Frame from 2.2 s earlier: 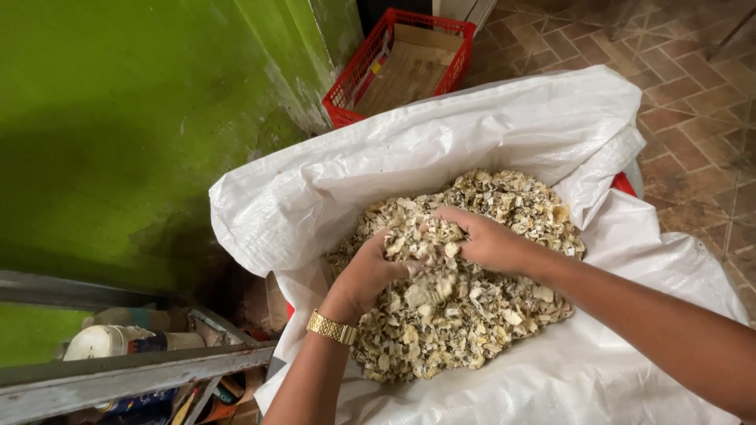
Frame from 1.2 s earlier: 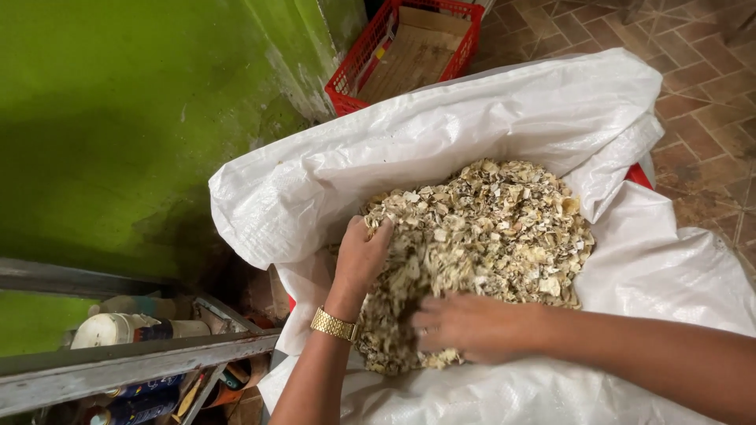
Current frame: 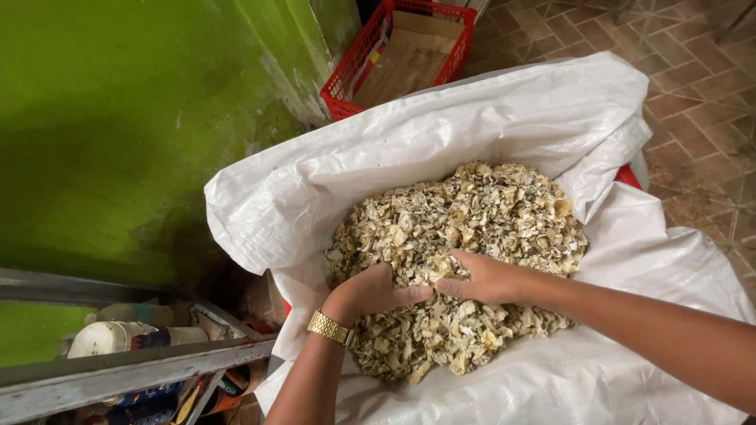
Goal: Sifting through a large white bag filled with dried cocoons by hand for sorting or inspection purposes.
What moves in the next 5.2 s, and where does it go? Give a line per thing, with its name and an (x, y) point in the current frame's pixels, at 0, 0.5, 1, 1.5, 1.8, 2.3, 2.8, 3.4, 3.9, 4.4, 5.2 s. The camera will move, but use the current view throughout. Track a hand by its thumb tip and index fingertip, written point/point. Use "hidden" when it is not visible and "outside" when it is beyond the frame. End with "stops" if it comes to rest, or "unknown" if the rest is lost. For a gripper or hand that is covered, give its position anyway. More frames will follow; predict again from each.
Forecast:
left hand: (432, 287)/(392, 298) (412, 286)/(393, 285) (410, 275)/(389, 279) (398, 265)/(383, 275) (398, 265)/(381, 275) (396, 263)/(379, 273) (392, 245)/(376, 257) (426, 283)/(432, 272) (435, 245)/(429, 231) (387, 219)/(389, 223) (377, 216)/(382, 223)
right hand: (423, 283)/(452, 255) (447, 297)/(445, 243) (441, 275)/(475, 256) (471, 280)/(461, 262) (487, 282)/(458, 265) (442, 263)/(436, 247) (450, 291)/(424, 293) (452, 222)/(445, 216) (431, 230)/(426, 242) (488, 188)/(492, 173) (439, 284)/(422, 295)

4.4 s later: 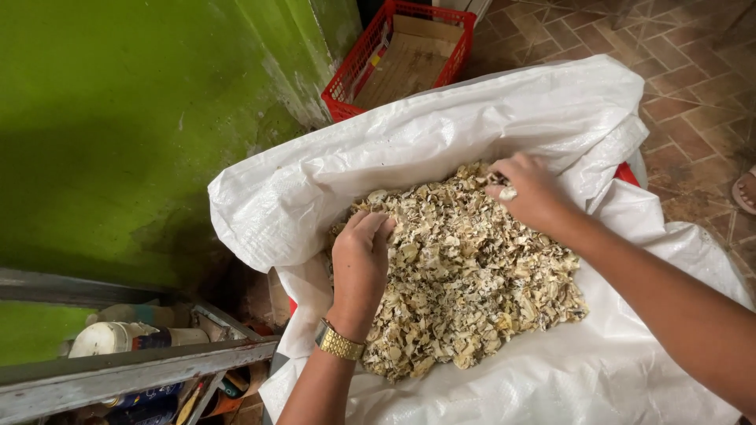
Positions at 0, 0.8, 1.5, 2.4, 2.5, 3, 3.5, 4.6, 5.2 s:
pile of dried beige cocoons: (456, 267) (456, 267) (451, 269) (450, 270) (450, 270) (449, 271) (449, 272) (448, 280) (446, 283)
left hand: (388, 218)/(390, 223) (378, 216)/(383, 223) (464, 274)/(464, 275) (389, 260)/(399, 249) (386, 261)/(398, 246) (388, 274)/(399, 267) (394, 274)/(401, 270) (375, 281)/(396, 280) (416, 284)/(416, 224)
right hand: (487, 189)/(491, 174) (439, 284)/(422, 295) (459, 228)/(427, 217) (476, 271)/(433, 233) (482, 270)/(438, 247) (488, 268)/(439, 259) (398, 229)/(380, 219) (489, 212)/(514, 208) (477, 242)/(475, 225)

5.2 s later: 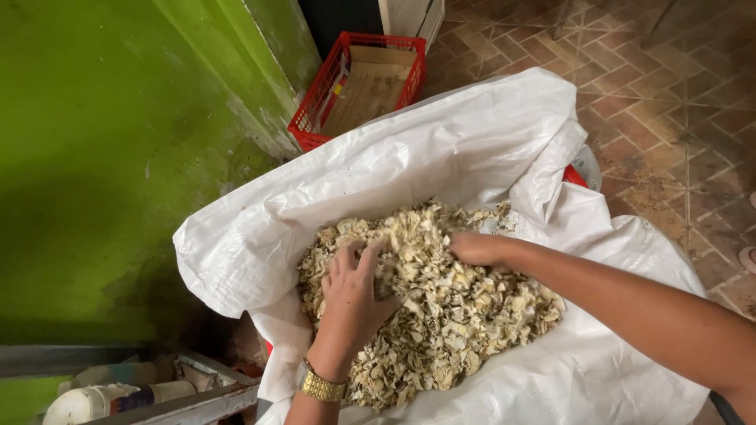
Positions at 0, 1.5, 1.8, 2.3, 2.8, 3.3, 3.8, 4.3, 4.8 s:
left hand: (394, 302)/(386, 243) (370, 281)/(356, 237) (352, 280)/(359, 248) (355, 276)/(351, 256) (443, 329)/(436, 309) (376, 318)/(383, 291) (406, 339)/(387, 272) (388, 303)/(390, 278) (391, 290)/(392, 276)
right hand: (451, 252)/(448, 236) (432, 244)/(407, 221) (420, 235)/(426, 249) (428, 246)/(420, 254) (462, 292)/(457, 276) (483, 335)/(508, 306) (416, 259)/(443, 271) (423, 276)/(442, 250) (414, 236)/(438, 271)

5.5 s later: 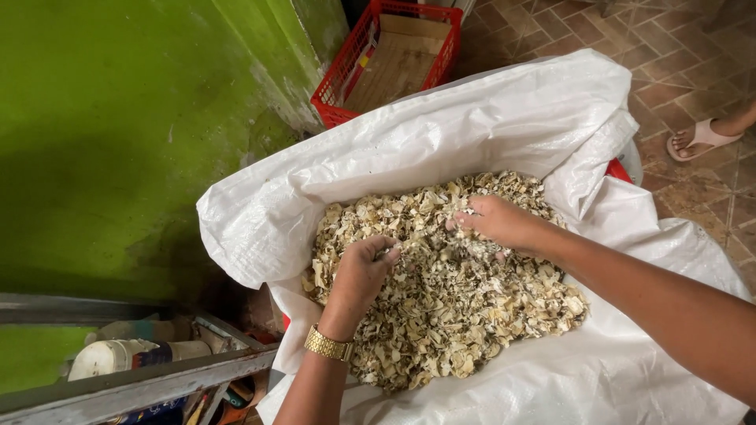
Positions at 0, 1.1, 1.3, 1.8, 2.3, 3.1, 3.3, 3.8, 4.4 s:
left hand: (396, 252)/(397, 250) (390, 265)/(394, 245) (389, 258)/(391, 238) (402, 251)/(401, 246) (387, 243)/(395, 259) (394, 242)/(403, 264) (428, 266)/(435, 260) (430, 324)/(404, 300) (418, 287)/(406, 225)
right hand: (456, 217)/(481, 229) (457, 224)/(454, 243) (456, 214)/(440, 216) (460, 221)/(446, 224) (463, 216)/(457, 227) (464, 255)/(456, 248) (459, 310)/(435, 297) (467, 285)/(482, 267) (419, 269)/(442, 230)

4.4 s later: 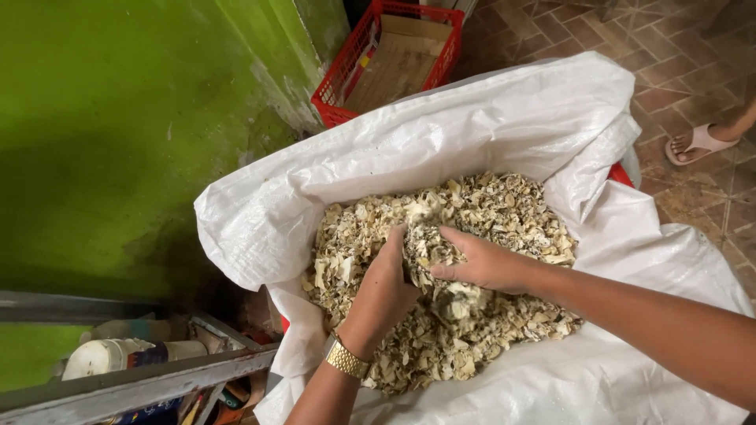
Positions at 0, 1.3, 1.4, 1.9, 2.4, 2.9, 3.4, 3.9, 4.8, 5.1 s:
left hand: (419, 288)/(407, 226) (437, 268)/(417, 263) (432, 255)/(412, 256) (437, 269)/(419, 282) (438, 263)/(416, 279) (424, 262)/(414, 277) (437, 249)/(422, 269) (441, 254)/(413, 255) (411, 228)/(410, 252) (421, 238)/(416, 246)
right hand: (420, 270)/(443, 231) (458, 269)/(427, 251) (464, 260)/(431, 248) (451, 260)/(442, 227) (439, 248)/(447, 225) (451, 218)/(442, 229) (449, 225)/(441, 230) (434, 239)/(418, 226) (445, 241)/(459, 210) (443, 258)/(444, 245)

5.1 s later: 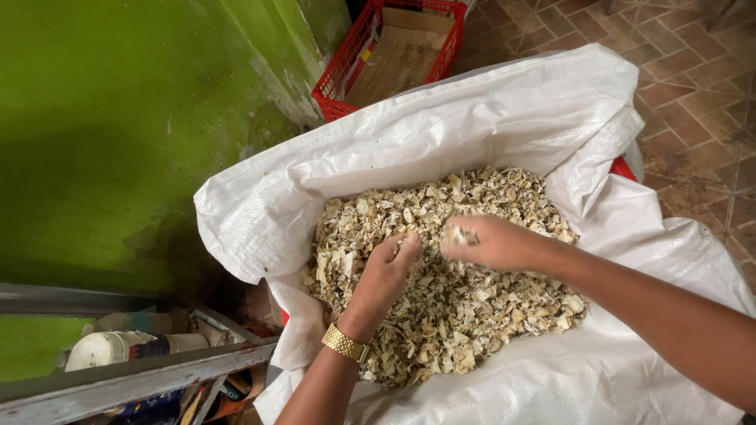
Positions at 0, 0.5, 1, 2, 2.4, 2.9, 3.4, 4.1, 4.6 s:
left hand: (422, 233)/(417, 242) (413, 247)/(425, 238) (482, 305)/(484, 317) (433, 289)/(435, 286) (430, 269)/(421, 242) (428, 256)/(414, 240) (441, 261)/(433, 283) (431, 214)/(445, 246) (458, 230)/(464, 269)
right hand: (445, 254)/(445, 240) (485, 337)/(471, 335) (505, 270)/(522, 276) (443, 270)/(455, 266) (444, 246)/(495, 265) (459, 235)/(437, 208) (463, 239)/(460, 256) (451, 242)/(452, 251) (446, 257)/(440, 253)

